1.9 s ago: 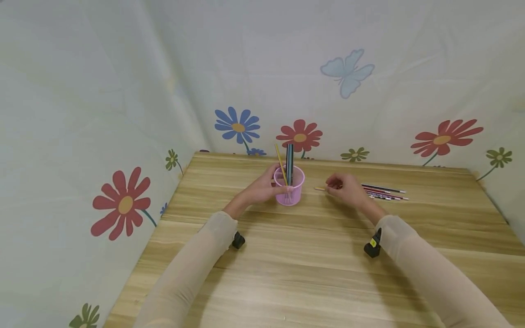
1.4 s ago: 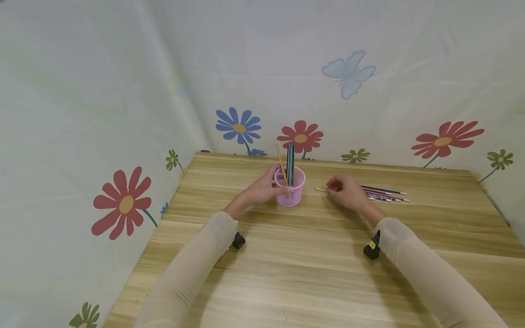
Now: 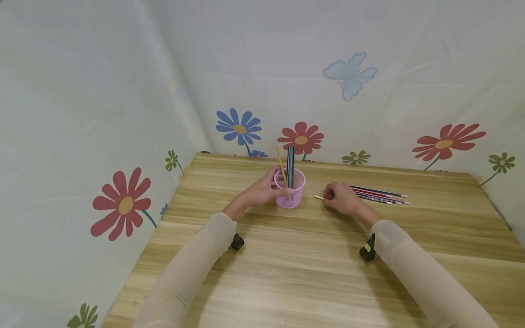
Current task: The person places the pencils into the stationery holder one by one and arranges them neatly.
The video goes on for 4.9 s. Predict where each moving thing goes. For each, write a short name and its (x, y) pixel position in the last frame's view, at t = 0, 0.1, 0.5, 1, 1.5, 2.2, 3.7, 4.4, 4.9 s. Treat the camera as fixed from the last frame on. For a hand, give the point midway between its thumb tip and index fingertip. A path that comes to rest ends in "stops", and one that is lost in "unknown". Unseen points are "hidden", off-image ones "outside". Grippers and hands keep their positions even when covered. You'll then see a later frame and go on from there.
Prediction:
yellow pencil with eraser: (328, 200) (329, 201) (337, 204) (342, 194) (329, 171) (309, 146) (293, 166) (287, 170) (289, 170)
right hand: (318, 198) (319, 199) (319, 198) (322, 177) (318, 155) (307, 133) (290, 151) (284, 157) (286, 159)

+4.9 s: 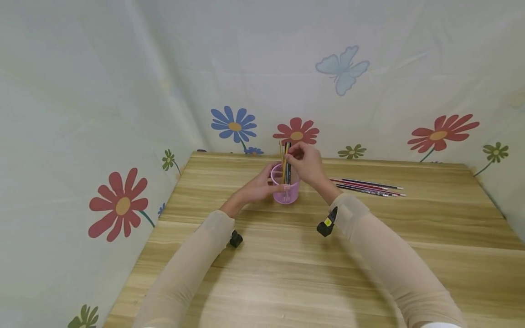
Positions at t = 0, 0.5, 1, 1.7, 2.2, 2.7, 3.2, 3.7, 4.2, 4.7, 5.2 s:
black pencil: (358, 190) (358, 190) (358, 190) (358, 190) (358, 190) (347, 188) (347, 190) (348, 197) (348, 198) (349, 196) (328, 166)
right hand: (282, 155) (282, 153) (278, 156) (312, 154) (337, 172) (338, 185) (336, 187) (333, 195) (333, 195) (329, 187) (318, 154)

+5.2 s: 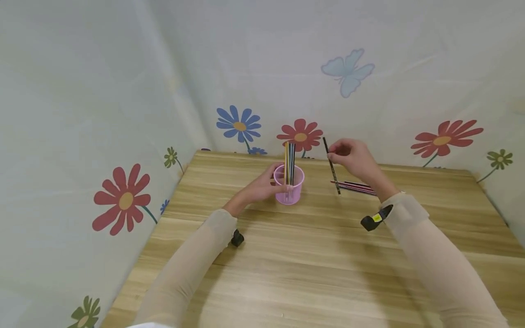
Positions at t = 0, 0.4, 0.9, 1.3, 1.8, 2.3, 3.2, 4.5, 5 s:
black pencil: (331, 166) (313, 145) (302, 153) (299, 164) (298, 168) stops
purple patterned pencil: hidden hidden (374, 193) (374, 193) (374, 193) (374, 193) (357, 190) (362, 197) (361, 201)
right hand: (321, 155) (308, 135) (299, 143) (295, 153) (294, 159) (299, 159) (335, 179) (336, 192) (333, 195)

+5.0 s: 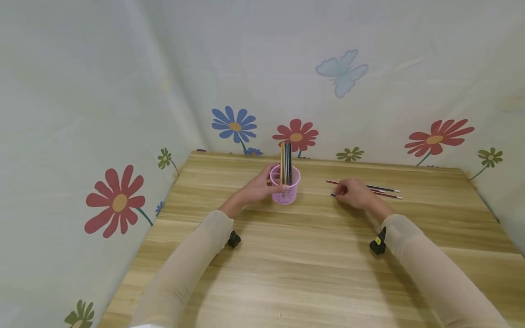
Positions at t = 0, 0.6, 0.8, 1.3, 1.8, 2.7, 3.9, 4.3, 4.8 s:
purple patterned pencil: (357, 200) (355, 202) (354, 201) (328, 180) (310, 156) (294, 157) (291, 167) stops
right hand: (329, 195) (329, 195) (325, 189) (310, 158) (304, 131) (290, 136) (290, 150) (303, 153) (329, 164)

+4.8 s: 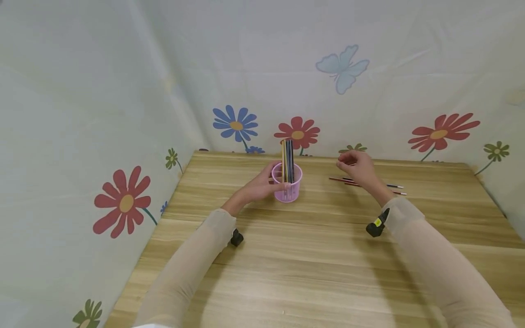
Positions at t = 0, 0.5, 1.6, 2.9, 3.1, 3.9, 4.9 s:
red pencil: (374, 189) (370, 188) (371, 191) (371, 194) (368, 193) (335, 169) (305, 141)
right hand: (331, 162) (344, 180) (344, 186) (341, 188) (340, 180) (320, 150) (301, 120)

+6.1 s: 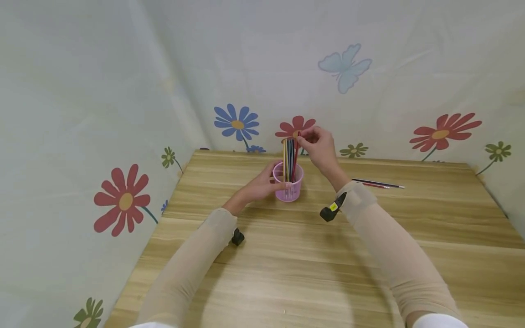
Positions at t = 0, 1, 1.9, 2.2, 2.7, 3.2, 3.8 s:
red and black striped pencil: (361, 182) (361, 182) (361, 182) (361, 182) (349, 189) (349, 188) (352, 194)
right hand: (293, 138) (290, 146) (327, 164) (332, 173) (333, 178) (332, 181) (328, 188)

